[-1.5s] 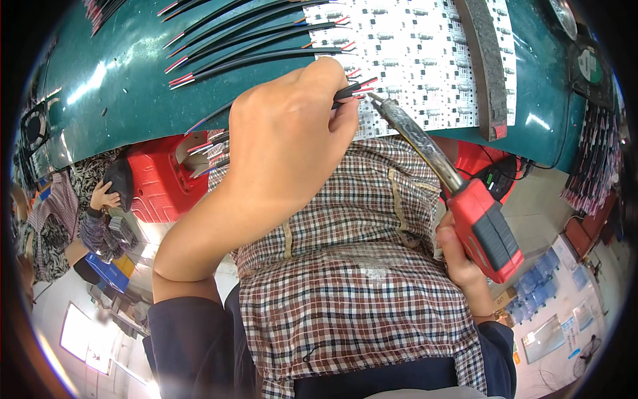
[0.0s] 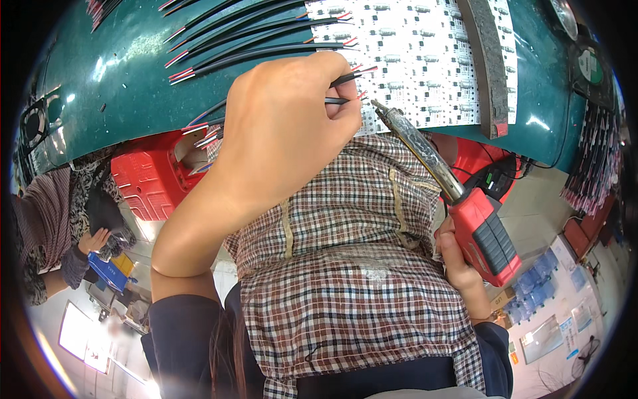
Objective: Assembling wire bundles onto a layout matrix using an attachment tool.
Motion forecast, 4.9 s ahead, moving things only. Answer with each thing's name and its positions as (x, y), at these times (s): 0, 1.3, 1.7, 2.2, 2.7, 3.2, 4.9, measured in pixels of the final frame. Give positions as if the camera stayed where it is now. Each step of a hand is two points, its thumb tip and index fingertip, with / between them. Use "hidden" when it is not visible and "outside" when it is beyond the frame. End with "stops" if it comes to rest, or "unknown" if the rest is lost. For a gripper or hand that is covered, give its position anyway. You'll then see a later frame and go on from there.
red and black soldering gun: (467, 206) (478, 199) (485, 199) (476, 209) (460, 208) (467, 211) (456, 209)
small bunch of black cables with red and white leads: (339, 88) (349, 89) (327, 86) (341, 126) (336, 130) (342, 129) (336, 116)
left hand: (346, 98)/(336, 94) (346, 100)/(330, 97) (346, 88)/(330, 80) (355, 116)/(344, 111) (349, 123)/(337, 122) (349, 121)/(339, 118) (346, 118)/(335, 112)
right hand: (430, 241)/(437, 221) (436, 230)/(442, 215) (450, 225)/(453, 228) (437, 240)/(444, 224) (426, 241)/(433, 225) stops

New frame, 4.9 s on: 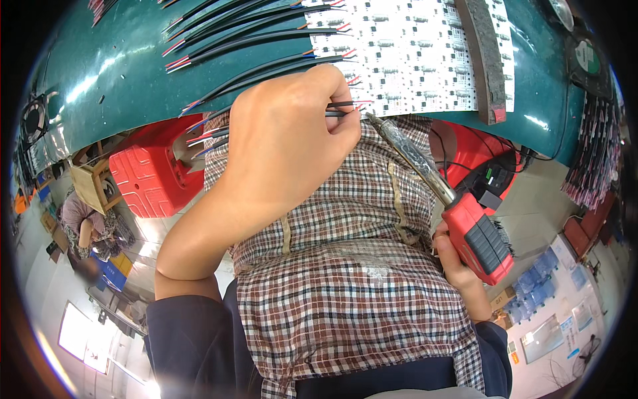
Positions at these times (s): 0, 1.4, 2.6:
red and black soldering gun: (459, 207) (458, 210) (591, 206)
small bunch of black cables with red and white leads: (336, 109) (347, 114) (274, 143)
right hand: (428, 243)/(436, 227) (428, 241)/(437, 227) (564, 222)/(576, 220)

